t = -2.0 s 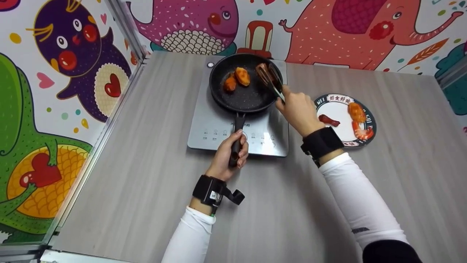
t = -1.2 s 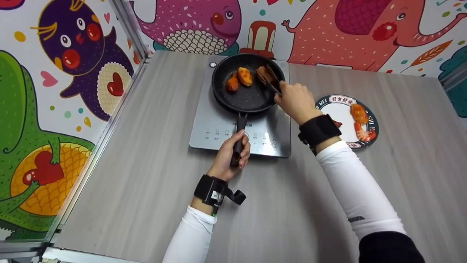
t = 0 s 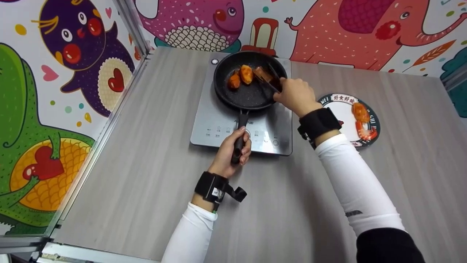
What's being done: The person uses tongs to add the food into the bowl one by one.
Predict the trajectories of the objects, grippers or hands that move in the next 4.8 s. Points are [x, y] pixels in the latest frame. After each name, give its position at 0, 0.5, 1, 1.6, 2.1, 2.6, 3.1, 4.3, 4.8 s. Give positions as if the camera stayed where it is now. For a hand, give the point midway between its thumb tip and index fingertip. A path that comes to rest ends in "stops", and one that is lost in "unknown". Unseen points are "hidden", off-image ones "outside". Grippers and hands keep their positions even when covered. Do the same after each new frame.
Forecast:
metal tongs: [277, 85] [281, 87] [286, 96] [297, 112] [312, 113] [320, 118] [320, 121] [324, 130] [324, 134]
right hand: [279, 94] [281, 94] [286, 101] [297, 117] [312, 118] [320, 119] [319, 121] [320, 128] [324, 135]

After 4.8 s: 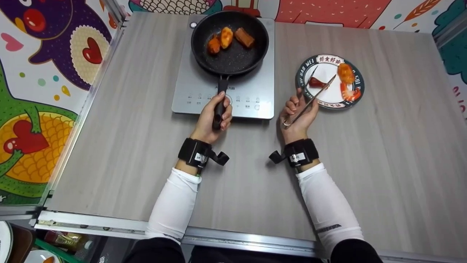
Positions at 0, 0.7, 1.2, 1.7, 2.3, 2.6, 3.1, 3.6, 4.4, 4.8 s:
metal tongs: [306, 96] [308, 97] [306, 96] [305, 96] [304, 94] [299, 91] [285, 85] [267, 86] [260, 87] [257, 88]
dark red meat strip: [317, 83] [317, 83] [319, 75] [316, 72] [315, 64] [312, 54] [296, 35] [265, 32] [250, 37] [245, 41]
right hand: [307, 97] [308, 97] [307, 95] [306, 96] [304, 93] [300, 90] [284, 88] [266, 94] [260, 100] [256, 100]

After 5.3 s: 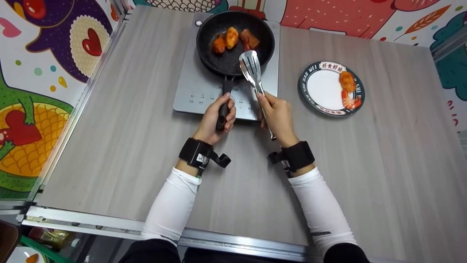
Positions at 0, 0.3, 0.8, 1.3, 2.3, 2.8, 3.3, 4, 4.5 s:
metal tongs: [258, 90] [255, 85] [251, 78] [247, 71] [238, 65] [244, 66] [249, 71] [260, 82] [271, 88]
dark red meat strip: [247, 44] [241, 42] [230, 42] [221, 47] [219, 58] [223, 61] stops
right hand: [257, 103] [256, 100] [257, 95] [257, 89] [250, 80] [256, 83] [259, 83] [267, 95] [278, 104]

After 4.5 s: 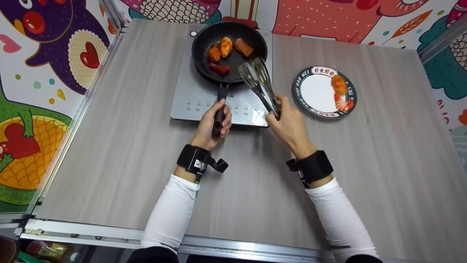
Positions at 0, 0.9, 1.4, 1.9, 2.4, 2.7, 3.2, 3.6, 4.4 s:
metal tongs: [265, 94] [276, 95] [309, 86] [344, 89] [352, 95] [350, 96] [349, 97] [342, 98] [344, 93]
right hand: [273, 108] [280, 109] [314, 100] [348, 101] [356, 105] [355, 106] [351, 107] [347, 108] [346, 104]

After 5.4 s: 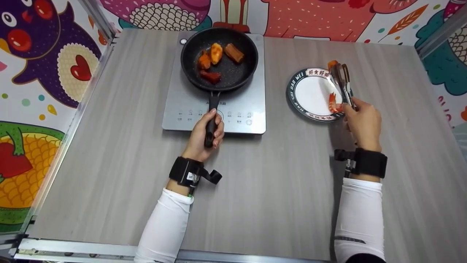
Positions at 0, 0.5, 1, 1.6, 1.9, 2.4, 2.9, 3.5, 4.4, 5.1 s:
metal tongs: [344, 91] [335, 89] [311, 84] [268, 86] [255, 87] [251, 86] [249, 83] [241, 77] [228, 78] [228, 79]
orange glazed chicken wing: [334, 69] [324, 62] [295, 53] [247, 56] [234, 59] [230, 61] [227, 65] [223, 66] [214, 73] [215, 75]
right hand: [347, 103] [335, 99] [311, 99] [270, 100] [259, 101] [257, 100] [255, 96] [247, 90] [240, 97] [241, 95]

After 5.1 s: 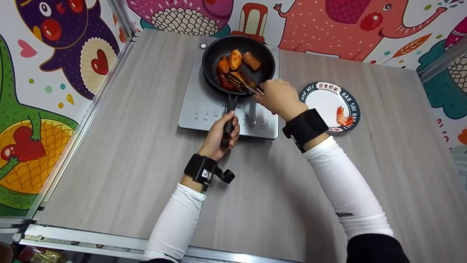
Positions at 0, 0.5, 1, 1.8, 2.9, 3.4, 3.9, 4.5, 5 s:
metal tongs: [248, 84] [256, 86] [260, 92] [281, 94] [302, 116] [303, 120] [335, 125] [370, 131] [368, 133]
right hand: [259, 100] [266, 103] [267, 103] [284, 112] [288, 131] [291, 139] [315, 137] [353, 142] [366, 140]

